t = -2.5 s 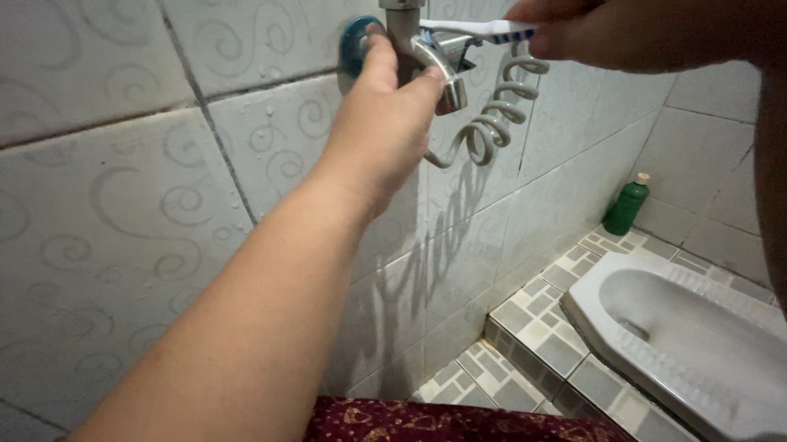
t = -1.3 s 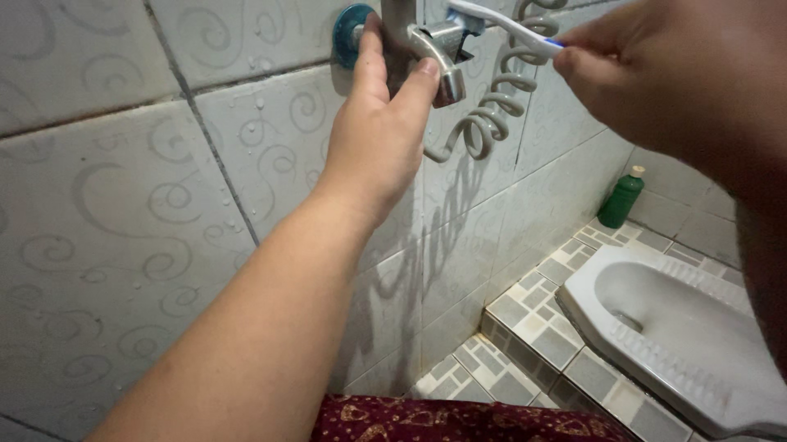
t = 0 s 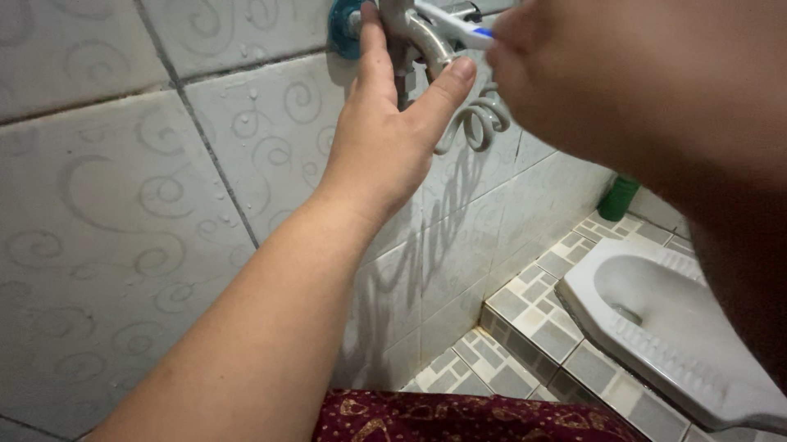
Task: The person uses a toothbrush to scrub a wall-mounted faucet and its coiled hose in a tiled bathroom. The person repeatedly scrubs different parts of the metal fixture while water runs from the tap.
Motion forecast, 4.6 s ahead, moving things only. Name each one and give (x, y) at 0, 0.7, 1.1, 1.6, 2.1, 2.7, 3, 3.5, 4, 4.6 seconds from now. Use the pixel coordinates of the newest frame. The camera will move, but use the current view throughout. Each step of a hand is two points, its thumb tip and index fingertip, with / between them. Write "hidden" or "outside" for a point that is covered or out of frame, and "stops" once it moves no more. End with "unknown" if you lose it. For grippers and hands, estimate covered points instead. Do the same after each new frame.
blue and white toothbrush: (467, 32) (519, 49) (517, 60) (495, 72) (532, 134) (471, 115) (461, 97) (497, 93) (479, 107) (471, 110)
left hand: (469, 70)/(367, 4) (473, 82)/(377, 15) (469, 82)/(364, 29) (463, 119)/(359, 44) (396, 93)/(406, 79) (383, 69)/(402, 64) (379, 55)/(400, 59) (402, 101)/(410, 71) (366, 95)/(395, 83) (383, 71)/(407, 70)
right hand: (498, 54)/(527, 73) (560, 84)/(551, 76) (558, 108)/(553, 87) (534, 114)/(524, 91) (556, 187)/(561, 195) (494, 148)/(477, 108) (493, 124)/(477, 86) (529, 122)/(515, 92) (503, 142)/(490, 121) (509, 161)/(488, 112)

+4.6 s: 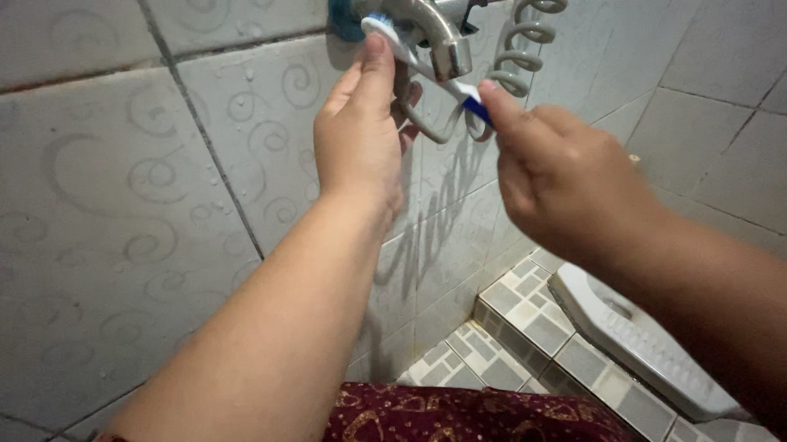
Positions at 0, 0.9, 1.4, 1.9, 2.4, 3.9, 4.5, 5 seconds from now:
blue and white toothbrush: (461, 93) (461, 105) (473, 152) (485, 131) (501, 115) (497, 132) (484, 135) (490, 85)
left hand: (372, 51)/(397, 52) (391, 29)/(412, 45) (423, 69)/(416, 48) (414, 66)/(416, 53) (402, 55)/(416, 67) (386, 72)/(370, 55) (389, 85)/(376, 73) (383, 78)/(374, 73)
right hand: (499, 146)/(478, 95) (498, 159)/(482, 125) (504, 151)/(445, 169) (507, 120)/(442, 149) (528, 105)/(462, 144) (493, 110)/(456, 152) (467, 108)/(443, 147) (485, 69)/(484, 83)

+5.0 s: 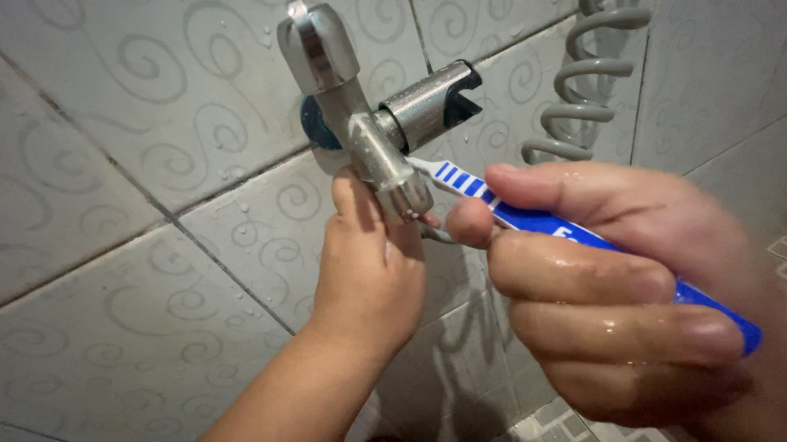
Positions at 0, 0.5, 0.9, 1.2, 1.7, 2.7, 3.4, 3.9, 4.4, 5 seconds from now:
blue and white toothbrush: (531, 220) (527, 266) (518, 176) (544, 146) (525, 186) (529, 178) (496, 197) (520, 190) (477, 225) (506, 186)
left hand: (403, 194)/(395, 186) (416, 212)/(399, 193) (417, 199)/(385, 192) (412, 190)/(388, 191) (415, 193)/(400, 182) (396, 170)/(412, 160) (387, 167)/(409, 175) (389, 173)/(407, 175) (381, 165)/(407, 178) (380, 168)/(405, 167)
right hand: (530, 184)/(512, 234) (566, 300)/(564, 321) (550, 234)/(547, 232) (570, 186)/(572, 190) (544, 235)/(557, 229) (536, 242)/(563, 271) (506, 263)/(538, 290) (516, 248)/(547, 275) (500, 279)/(525, 305) (490, 232)/(540, 266)

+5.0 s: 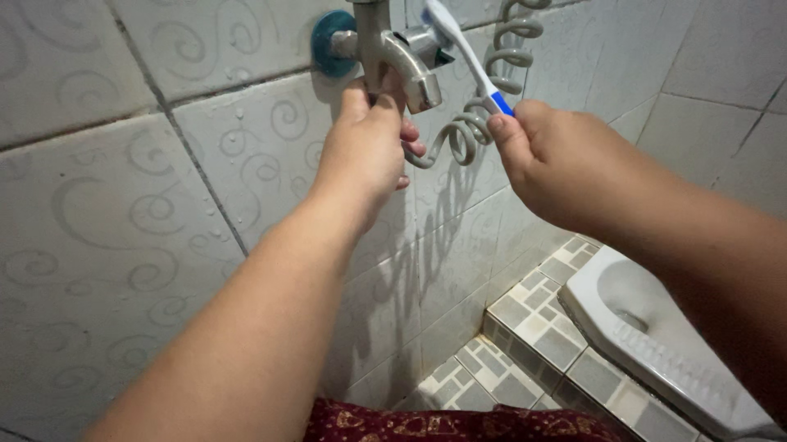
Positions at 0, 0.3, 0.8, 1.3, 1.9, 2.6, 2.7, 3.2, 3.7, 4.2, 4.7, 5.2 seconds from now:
blue and white toothbrush: (492, 93) (459, 94) (473, 99) (487, 95) (478, 102) (464, 105) (486, 86) (532, 73) (476, 13) (467, 20) (477, 38) (529, 5)
left hand: (391, 81)/(399, 94) (393, 81)/(393, 66) (401, 81)/(386, 77) (382, 71)/(393, 71) (385, 78)/(378, 78) (383, 76)/(363, 77) (384, 76)/(363, 77) outside outside (419, 11)/outside outside outside
right hand: (481, 123)/(505, 158) (460, 127)/(488, 163) (470, 138)/(502, 170) (478, 150)/(495, 179) (469, 146)/(490, 178) (455, 151)/(475, 182) (469, 121)/(491, 154) (564, 123)/(558, 141) (510, 79)/outside (498, 93)/(472, 7) (510, 100)/(486, 35) (571, 60)/(521, 39)

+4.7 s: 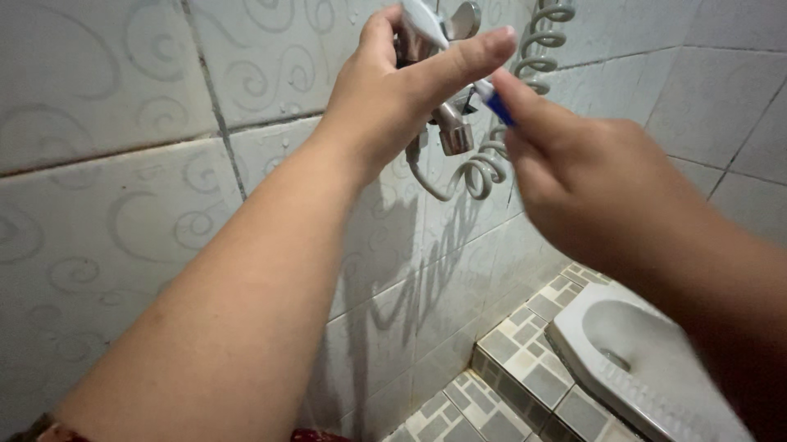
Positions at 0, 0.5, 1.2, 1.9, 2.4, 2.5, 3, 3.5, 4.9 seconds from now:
blue and white toothbrush: (487, 93) (534, 70) (493, 33) (493, 82) (483, 80) (469, 72) (517, 132) (524, 151) (529, 126)
left hand: (492, 50)/(433, 25) (472, 5)/(427, 39) (473, 10)/(422, 20) (440, 23)/(425, 23) (403, 34)/(413, 14) (407, 33)/(419, 13) (426, 75)/(386, 9) (420, 110)/(401, 116) (431, 122)/(435, 125)
right hand: (516, 148)/(495, 91) (571, 118)/(526, 97) (512, 62)/(506, 47) (504, 117)/(488, 96) (490, 112)/(466, 104) (482, 119)/(468, 129) (554, 159)/(553, 146) (560, 185)/(550, 170) (570, 117)/(554, 120)

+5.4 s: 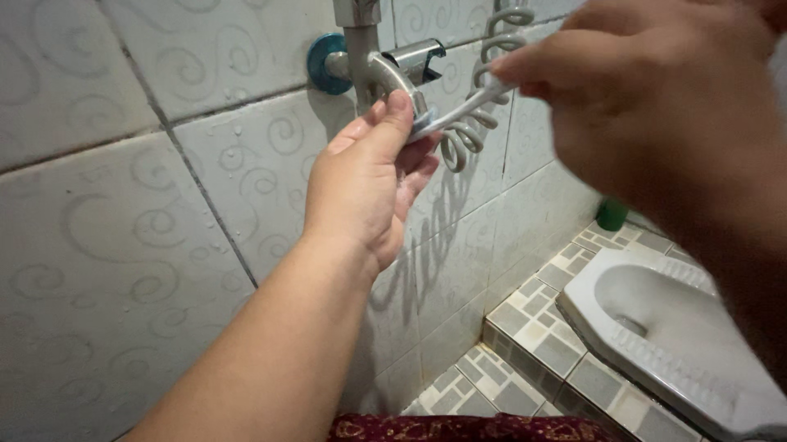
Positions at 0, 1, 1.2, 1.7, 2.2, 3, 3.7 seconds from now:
blue and white toothbrush: (494, 90) (491, 92) (576, 37) (504, 109) (479, 113) (488, 137) (510, 104)
left hand: (399, 100)/(406, 105) (380, 92)/(398, 101) (365, 91)/(397, 101) (360, 90)/(401, 101) (364, 87)/(406, 102) (389, 108)/(399, 96) (378, 102)/(409, 100)
right hand: (531, 71)/(516, 78) (525, 95)/(515, 91) (577, 42)/(566, 45) (527, 126)/(516, 126) (508, 129)/(499, 133) (518, 141)/(509, 179) (525, 109)/(524, 92)

